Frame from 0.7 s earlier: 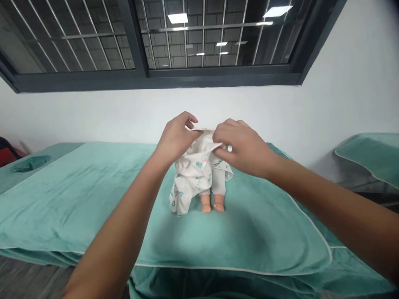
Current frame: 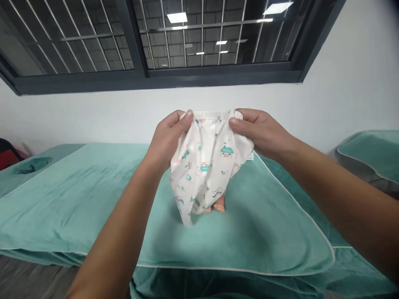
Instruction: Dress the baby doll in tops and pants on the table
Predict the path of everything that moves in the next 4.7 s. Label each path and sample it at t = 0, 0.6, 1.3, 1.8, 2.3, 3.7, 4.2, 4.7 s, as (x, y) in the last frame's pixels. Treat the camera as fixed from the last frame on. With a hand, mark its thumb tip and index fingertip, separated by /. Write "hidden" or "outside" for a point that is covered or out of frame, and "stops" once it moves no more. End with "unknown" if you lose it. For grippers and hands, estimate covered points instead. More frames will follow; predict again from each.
white patterned baby pants: (206, 159) (215, 172) (209, 179) (206, 170) (211, 171) (217, 216) (221, 206) (221, 184)
left hand: (197, 111)/(193, 126) (218, 117)/(213, 131) (218, 145)/(222, 147) (212, 146)/(217, 145) (202, 147)/(209, 141) (221, 202)/(222, 202) (226, 201)/(228, 194) (224, 174)/(220, 173)
right hand: (229, 123)/(230, 134) (220, 151)/(217, 152) (214, 141)/(208, 147) (210, 154)/(203, 156) (219, 152)/(206, 158) unknown

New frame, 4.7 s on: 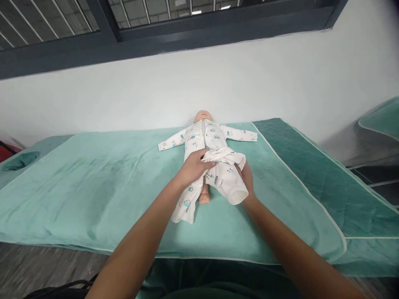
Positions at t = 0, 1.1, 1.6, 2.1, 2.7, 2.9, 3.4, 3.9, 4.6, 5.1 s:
white patterned baby pants: (214, 174) (202, 170) (204, 172) (207, 170) (208, 172) (208, 174) (213, 191) (215, 199) (210, 205) (208, 200)
left hand: (217, 163)/(212, 162) (202, 146)/(199, 148) (198, 145)/(196, 144) (203, 145)/(206, 146) (203, 146)/(206, 147) (205, 153)/(208, 155) (206, 181)/(210, 183) (206, 202)/(205, 199) (193, 199)/(192, 211) (189, 188)/(190, 194)
right hand: (231, 163)/(229, 158) (200, 153)/(195, 150) (200, 152)/(195, 148) (205, 145)/(203, 140) (205, 148)/(199, 147) (203, 149)/(198, 146) (203, 172)/(203, 171) (209, 180)/(207, 180) (206, 183)/(208, 182) (202, 179)/(206, 179)

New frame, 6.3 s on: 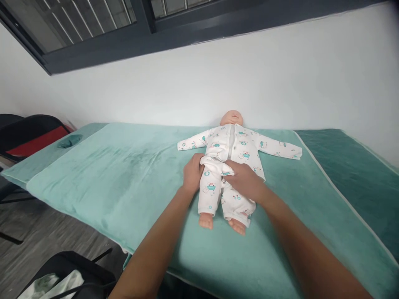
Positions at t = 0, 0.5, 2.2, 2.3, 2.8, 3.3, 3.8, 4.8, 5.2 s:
left hand: (202, 163)/(206, 159) (204, 173)/(202, 168) unknown
right hand: (227, 176)/(221, 174) (226, 176)/(227, 172) (279, 151)/(281, 146) (293, 159)/(295, 153) (306, 179)/(300, 174) (289, 175)/(288, 174) (253, 182)/(253, 183) (252, 179)/(248, 178) (237, 176)/(241, 176)

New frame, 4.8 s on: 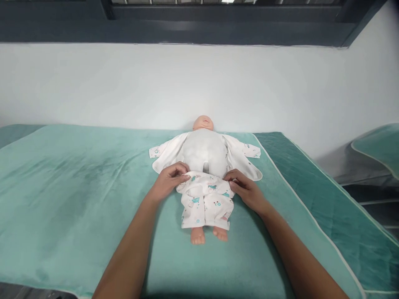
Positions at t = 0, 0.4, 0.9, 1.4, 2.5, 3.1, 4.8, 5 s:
white patterned baby pants: (206, 199) (206, 198) (206, 197) (207, 195) (206, 184) (206, 186) (203, 183) (201, 182)
left hand: (190, 178)/(185, 178) (188, 168)/(182, 172) (189, 165)/(184, 169) (188, 163)/(183, 167) (185, 150)/(182, 153) (190, 157)/(192, 154) (188, 143)/(183, 145) (183, 139)/(179, 141)
right hand: (228, 184)/(225, 182) (216, 182)/(219, 182) (216, 186)/(217, 181) (222, 176)/(227, 181) (222, 148)/(224, 150) (223, 166)/(224, 158) (220, 155)/(223, 162) (222, 153)/(222, 161)

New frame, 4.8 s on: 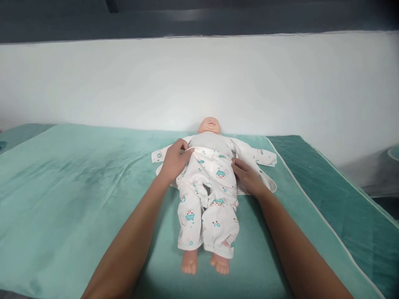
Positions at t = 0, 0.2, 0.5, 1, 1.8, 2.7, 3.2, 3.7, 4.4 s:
baby doll: (209, 167) (209, 167) (209, 167) (209, 167) (207, 163) (208, 161) (208, 161) (210, 162) (209, 158)
left hand: (192, 149)/(187, 152) (187, 144)/(183, 147) (191, 151)/(184, 157) (193, 150)/(194, 156) (192, 143)/(193, 145) (197, 148)/(198, 156) (198, 146)/(205, 153) (197, 148)/(202, 153) (194, 142)/(208, 148)
right hand: (229, 164)/(232, 171) (232, 161)/(231, 170) (233, 160)/(235, 168) (230, 166)/(233, 166) (228, 154)/(227, 154) (224, 150)/(225, 151) (224, 152)/(229, 153) (229, 154)/(235, 164) (226, 166)/(222, 163)

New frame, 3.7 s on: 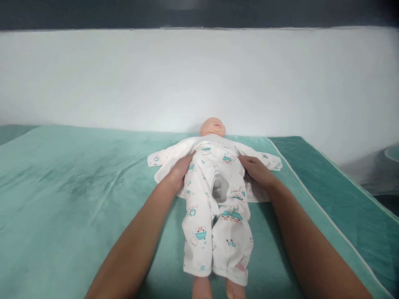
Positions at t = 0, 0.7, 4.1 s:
left hand: (199, 152)/(204, 158) (197, 146)/(212, 153) (193, 145)/(206, 151)
right hand: (234, 159)/(241, 169) (231, 172)/(227, 169) (227, 157)/(221, 155)

